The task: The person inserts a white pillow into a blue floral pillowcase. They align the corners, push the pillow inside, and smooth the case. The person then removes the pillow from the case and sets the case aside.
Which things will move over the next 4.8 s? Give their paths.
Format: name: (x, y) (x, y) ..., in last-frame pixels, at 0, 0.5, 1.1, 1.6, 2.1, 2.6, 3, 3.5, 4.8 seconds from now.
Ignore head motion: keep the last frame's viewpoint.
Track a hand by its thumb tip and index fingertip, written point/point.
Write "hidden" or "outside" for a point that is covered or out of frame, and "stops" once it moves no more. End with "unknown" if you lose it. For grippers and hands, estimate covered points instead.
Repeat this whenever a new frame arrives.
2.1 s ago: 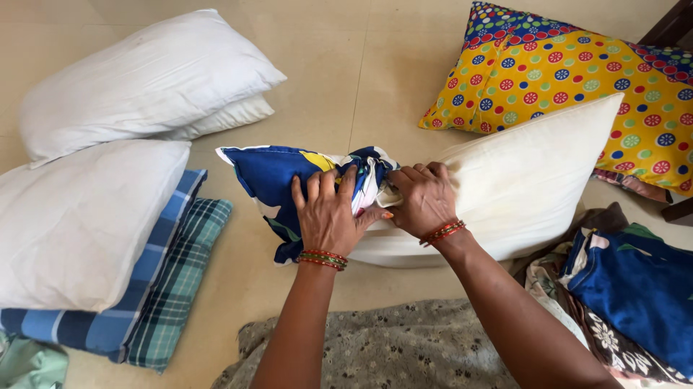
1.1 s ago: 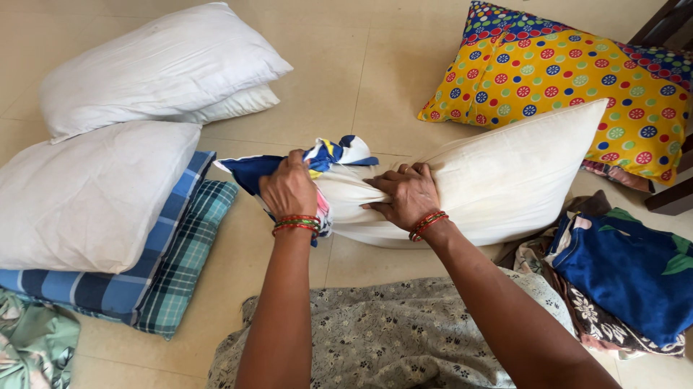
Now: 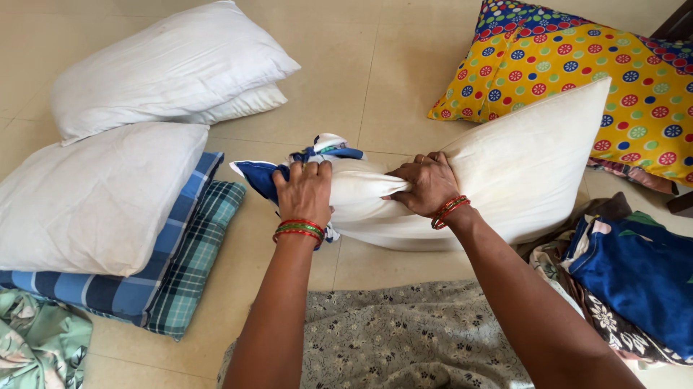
cream white pillow: (482, 182) (441, 210) (428, 194) (428, 192) (426, 191) stops
blue floral pillowcase: (266, 179) (290, 210) (309, 220) (307, 211) (305, 205) (303, 200) (306, 197) (308, 191) (306, 186)
left hand: (331, 207)/(324, 169) (350, 199)/(345, 161) (365, 278)/(363, 228) (357, 254)/(358, 227) (348, 258)/(341, 225) (340, 259)/(323, 229) (338, 258)/(327, 226) (348, 262)/(333, 229) (325, 238)/(321, 237)
right hand: (391, 197)/(390, 181) (402, 175)/(404, 147) (383, 260)/(387, 216) (390, 257)/(372, 236) (390, 249)/(377, 235) (389, 247)/(376, 233) (394, 241)/(380, 228) (380, 261)/(375, 221) (363, 264)/(358, 232)

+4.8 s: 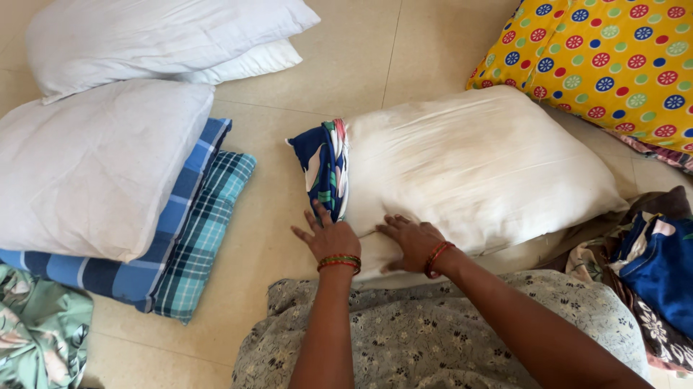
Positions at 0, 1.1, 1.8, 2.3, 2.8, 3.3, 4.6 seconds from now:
cream white pillow: (466, 178) (488, 206) (494, 201) (496, 202) (503, 196) (575, 167) (580, 194)
blue floral pillowcase: (325, 173) (330, 192) (326, 191) (329, 189) (319, 179) (385, 119) (358, 151)
left hand: (347, 234)/(340, 231) (376, 204)/(366, 179) (362, 196)/(342, 179) (363, 196)/(345, 177) (374, 168)/(376, 150) (421, 136)/(381, 91) (371, 187)/(350, 163)
right hand: (387, 263)/(382, 226) (384, 226)/(392, 187) (364, 185)/(369, 158) (365, 183)/(388, 161) (388, 184)/(408, 156) (412, 176)/(445, 135) (409, 240)/(411, 173)

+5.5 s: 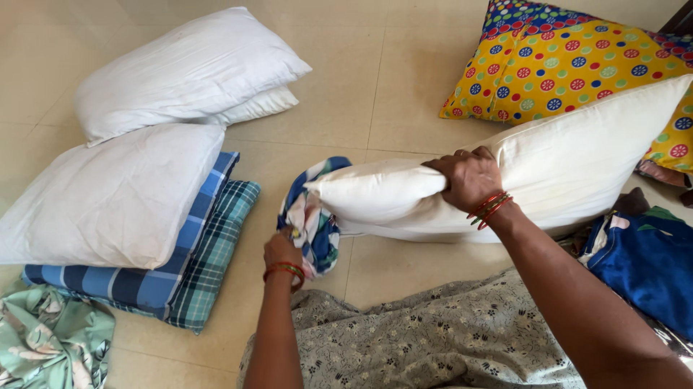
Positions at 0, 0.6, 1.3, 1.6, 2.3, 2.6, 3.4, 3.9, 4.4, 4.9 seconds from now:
cream white pillow: (520, 173) (413, 94) (393, 183) (393, 192) (384, 198) (388, 192) (392, 205) (385, 201) stops
blue floral pillowcase: (311, 225) (316, 214) (265, 254) stops
left hand: (291, 245)/(294, 226) (292, 210)/(282, 204) (351, 188)/(338, 173) (359, 207)/(349, 186) (360, 209)/(348, 187) (359, 161)/(339, 138) (368, 172)/(358, 157) (366, 172)/(354, 156) (363, 170)/(349, 152) (407, 203)/(392, 180)
right hand: (441, 183)/(427, 163) (462, 117)/(442, 89) (368, 206)/(359, 173) (368, 205)/(365, 181) (445, 177)/(462, 153) (416, 127)/(440, 89) (374, 167)/(378, 144) (425, 151)/(441, 129) (404, 177)/(417, 150) (406, 178)/(419, 151)

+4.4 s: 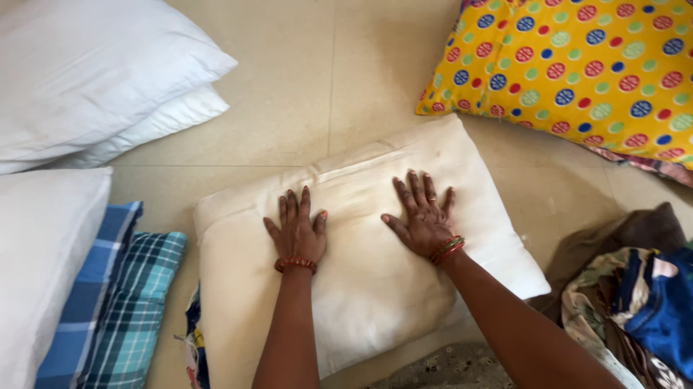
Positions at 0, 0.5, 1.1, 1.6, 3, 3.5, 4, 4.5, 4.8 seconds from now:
cream white pillow: (363, 249) (360, 245) (355, 260) (357, 259) (358, 260) (357, 265) (365, 252) (350, 212) (349, 202)
left hand: (323, 208)/(301, 182) (388, 253)/(365, 221) (386, 256)/(363, 224) (370, 262)/(356, 224) (309, 273)/(269, 243) (239, 288)/(195, 297) (218, 298)/(219, 312) (245, 280)/(232, 280) (283, 272)/(238, 269)
right hand: (380, 217)/(395, 175) (383, 216)/(397, 175) (419, 226)/(447, 191) (381, 256)/(379, 222) (382, 254)/(380, 218) (418, 230)/(456, 199) (466, 192)/(486, 187) (421, 163)/(461, 119) (410, 242)/(445, 234)

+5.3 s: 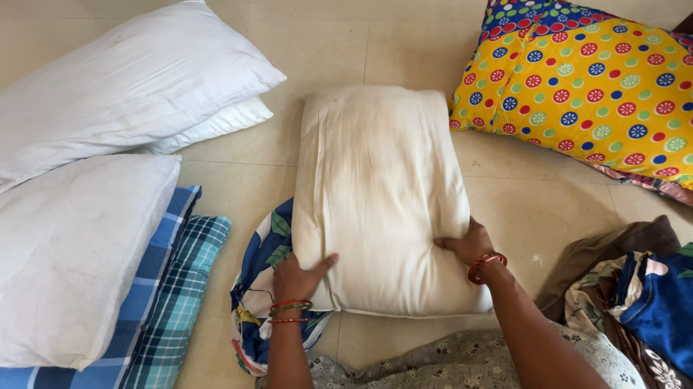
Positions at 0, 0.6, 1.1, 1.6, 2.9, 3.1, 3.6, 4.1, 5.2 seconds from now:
cream white pillow: (379, 200) (393, 92) (360, 83) stops
blue floral pillowcase: (262, 281) (262, 281) (262, 281) (344, 255) (395, 231) (382, 246) (385, 242) (380, 255) (422, 314)
left hand: (337, 259)/(303, 264) (306, 139)/(271, 131) (329, 196)/(289, 180) (348, 281)/(353, 264) (300, 241)/(299, 241) (337, 247)/(326, 244) (418, 290)/(389, 277) (360, 308)/(367, 303) (265, 304)/(269, 286)
right hand: (435, 241)/(452, 218) (483, 87)/(528, 41) (365, 220)/(370, 177) (368, 300)/(354, 260) (446, 188)/(449, 174) (447, 230)/(465, 208) (435, 229)/(442, 219) (430, 242)/(427, 228) (553, 160)/(545, 149)

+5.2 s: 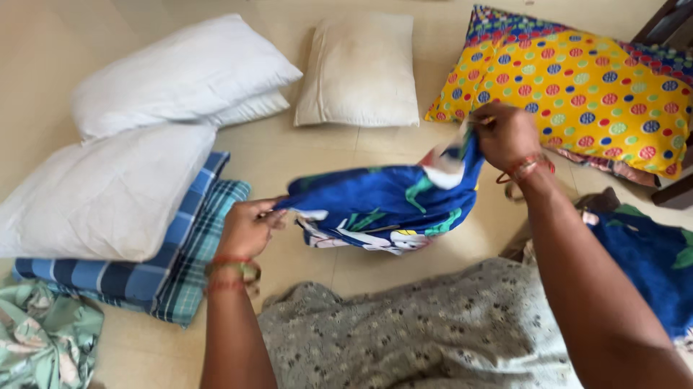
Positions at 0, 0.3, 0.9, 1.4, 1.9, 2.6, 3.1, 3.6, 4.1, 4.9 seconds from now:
blue floral pillowcase: (384, 205) (388, 164) (375, 181) (375, 228) (407, 193) (405, 211) (376, 133) (376, 183) (373, 180) (385, 189)
left hand: (283, 211)/(286, 201) (222, 162)/(222, 141) (241, 153)/(241, 152) (368, 169)/(366, 166) (317, 258)/(311, 248) (268, 211)/(275, 220) (334, 206)/(334, 178) (363, 283)/(360, 272) (372, 284)/(374, 281) (300, 275)/(291, 279)
right hand: (483, 120)/(476, 111) (591, 45)/(595, 41) (521, 81)/(521, 76) (372, 182)/(375, 159) (472, 76)/(479, 72) (478, 87)/(483, 80) (532, 93)/(564, 72) (411, 258)/(406, 248) (406, 259)/(403, 255) (403, 252)/(403, 237)

